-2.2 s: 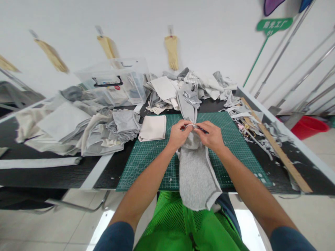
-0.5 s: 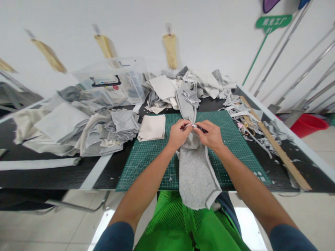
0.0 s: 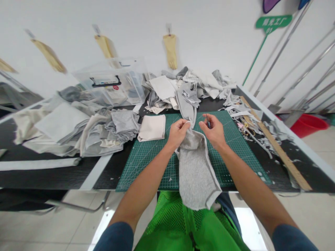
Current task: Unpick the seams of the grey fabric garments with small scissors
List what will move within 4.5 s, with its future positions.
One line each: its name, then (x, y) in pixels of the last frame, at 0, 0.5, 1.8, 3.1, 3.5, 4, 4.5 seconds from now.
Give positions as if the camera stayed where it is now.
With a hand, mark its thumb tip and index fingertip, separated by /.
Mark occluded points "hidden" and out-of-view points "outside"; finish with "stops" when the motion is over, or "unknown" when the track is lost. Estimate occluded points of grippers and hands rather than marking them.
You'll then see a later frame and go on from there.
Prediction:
small black scissors: (208, 123) (204, 126) (200, 128) stops
left hand: (190, 124)/(189, 128) (190, 125)/(189, 132) (188, 122)/(189, 125) (192, 124)/(193, 125) (191, 123)/(192, 126) (194, 125)/(195, 125) (193, 125)/(195, 123)
right hand: (199, 123)/(201, 118) (196, 128)/(195, 129) (196, 129)/(194, 122) stops

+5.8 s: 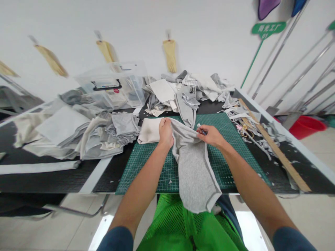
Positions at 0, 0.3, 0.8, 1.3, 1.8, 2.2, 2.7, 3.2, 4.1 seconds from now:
small black scissors: (203, 131) (203, 130) (200, 133) (206, 128) (210, 126) (211, 126) (205, 124) (200, 130) (200, 131)
right hand: (198, 135)/(198, 135) (196, 133)/(198, 134) (196, 136)/(196, 135) (201, 130)/(201, 130) (201, 125)/(202, 125) (202, 124)/(203, 123) (200, 127)/(200, 118) (195, 131)/(192, 121) (194, 132)/(191, 128)

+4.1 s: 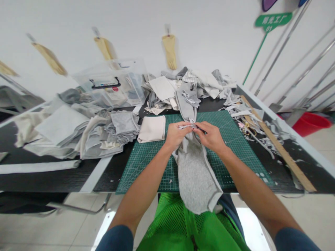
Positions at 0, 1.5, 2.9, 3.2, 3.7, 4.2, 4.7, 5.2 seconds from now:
small black scissors: (200, 129) (206, 125) (204, 125) (203, 126) (200, 128) stops

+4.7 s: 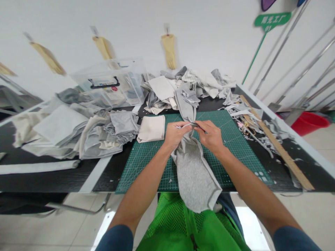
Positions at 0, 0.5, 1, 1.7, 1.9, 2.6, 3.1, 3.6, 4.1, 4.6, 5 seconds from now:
small black scissors: (199, 127) (200, 128) (200, 129) (201, 128) (206, 125) (200, 130) (199, 130) (199, 131) (199, 131) (200, 129) (204, 128)
right hand: (196, 129)/(193, 123) (195, 129)/(194, 123) (195, 130)/(193, 124) (197, 128)/(194, 124) (200, 125)/(200, 120) (194, 133)/(193, 128) (195, 132)/(193, 127) (194, 132)/(192, 128) (194, 132)/(192, 128) (196, 129)/(194, 127) (194, 129)/(196, 124)

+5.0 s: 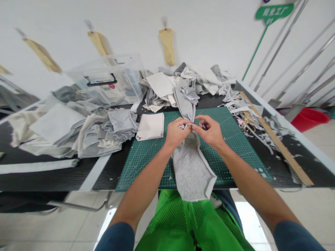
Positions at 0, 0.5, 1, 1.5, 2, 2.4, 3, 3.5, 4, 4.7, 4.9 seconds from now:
grey fabric garment piece: (192, 165) (193, 167) (193, 167) (192, 168) (192, 167) (192, 167) (192, 167) (187, 161) (189, 156) (187, 143) (184, 143)
small black scissors: (204, 125) (206, 123) (203, 120) (200, 127) (202, 124) (201, 123) (198, 127) (198, 137) (202, 126) (209, 120) (211, 121)
left hand: (192, 126)/(193, 125) (185, 117)/(187, 121) (192, 125)/(192, 125) (189, 125)/(188, 124) (191, 122)/(190, 124) (187, 119)/(187, 122) (184, 121)/(182, 119) (176, 126)/(177, 125) (176, 130)/(181, 129) (189, 137)/(189, 137) (184, 133)/(185, 132)
right hand: (194, 126)/(195, 121) (197, 123)/(198, 127) (199, 124)/(200, 116) (192, 127)/(194, 124) (194, 125)/(194, 128) (197, 124)/(197, 119) (193, 129)/(193, 127) (192, 143)/(198, 142) (199, 133)/(198, 133) (202, 121)/(204, 124) (205, 121)/(206, 125)

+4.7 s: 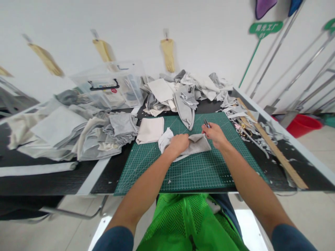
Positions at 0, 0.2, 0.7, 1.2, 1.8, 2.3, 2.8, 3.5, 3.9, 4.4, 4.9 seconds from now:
small black scissors: (207, 125) (210, 126) (205, 128) (207, 127) (207, 128) (207, 129) (207, 129) (201, 126) (201, 127) (198, 128) (197, 129)
left hand: (188, 141)/(188, 141) (183, 137)/(184, 136) (190, 127)/(190, 130) (194, 133)/(193, 129) (191, 128)/(190, 133) (191, 127)/(190, 135) (193, 128)/(192, 134) (188, 125)/(189, 128) stops
right hand: (201, 126)/(203, 129) (204, 125)/(205, 129) (196, 130)/(193, 123) (197, 125)/(198, 130) (196, 128)/(195, 129) (197, 128)/(195, 131) (197, 128)/(197, 133) (195, 130)/(195, 124) (198, 127)/(193, 120) (194, 131)/(192, 121) (194, 131)/(191, 124)

